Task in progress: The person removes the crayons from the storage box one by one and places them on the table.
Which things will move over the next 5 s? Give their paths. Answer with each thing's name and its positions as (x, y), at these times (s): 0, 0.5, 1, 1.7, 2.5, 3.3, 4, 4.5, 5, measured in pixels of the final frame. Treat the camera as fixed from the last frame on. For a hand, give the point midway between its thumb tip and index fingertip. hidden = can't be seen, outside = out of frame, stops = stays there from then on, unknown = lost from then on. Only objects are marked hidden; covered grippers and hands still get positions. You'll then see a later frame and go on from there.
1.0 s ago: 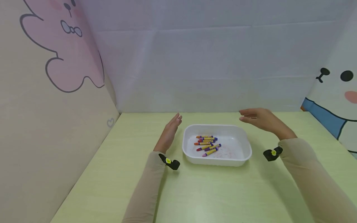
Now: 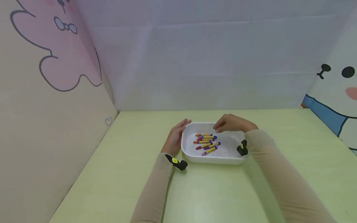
pink crayon with yellow wrapper: (205, 138) (205, 138) (206, 137) (206, 137) (208, 136) (221, 127) (245, 123) (255, 130) (256, 133)
right hand: (214, 130) (210, 135) (208, 138) (208, 138) (211, 137) (223, 128) (248, 126) (257, 133) (258, 136)

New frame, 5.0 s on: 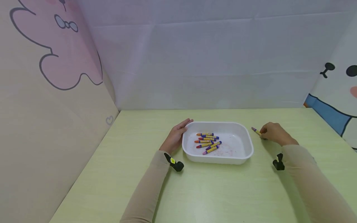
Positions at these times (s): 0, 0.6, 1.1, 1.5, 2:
right hand: (260, 135) (259, 130) (246, 121) (226, 127) (215, 143)

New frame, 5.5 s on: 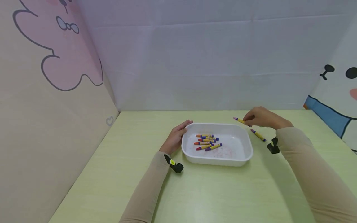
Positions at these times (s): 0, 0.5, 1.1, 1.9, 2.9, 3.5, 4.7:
light purple crayon with yellow wrapper: (242, 121) (257, 125) (262, 132) stops
right hand: (242, 123) (258, 127) (264, 134) (264, 135) (241, 121) (222, 133) (217, 147)

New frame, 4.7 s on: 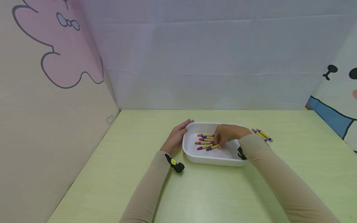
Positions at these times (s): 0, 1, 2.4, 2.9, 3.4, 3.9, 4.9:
dark purple crayon with yellow wrapper: (214, 147) (216, 142) (250, 123) (263, 129) (268, 133) stops
right hand: (218, 147) (220, 141) (252, 126) (265, 132) (271, 135) (272, 136) (257, 121)

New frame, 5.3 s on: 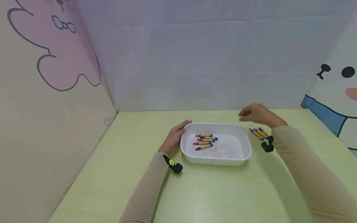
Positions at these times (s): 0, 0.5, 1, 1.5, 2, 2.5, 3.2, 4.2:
red crayon with yellow wrapper: (204, 147) (204, 147) (204, 147) (205, 147) (205, 147) (205, 146) (213, 133) (244, 119)
right hand: (238, 119) (218, 127) (208, 138) (206, 145) (206, 147) (206, 147) (217, 135) (246, 121)

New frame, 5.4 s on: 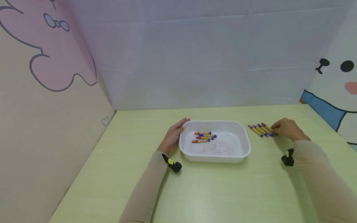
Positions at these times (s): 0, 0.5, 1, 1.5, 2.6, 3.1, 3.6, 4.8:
orange crayon with yellow wrapper: (201, 141) (201, 141) (201, 141) (201, 141) (201, 141) (201, 141) (201, 143) (207, 133)
right hand: (272, 131) (272, 130) (266, 122) (245, 113) (203, 138) (202, 143) (201, 143) (208, 134)

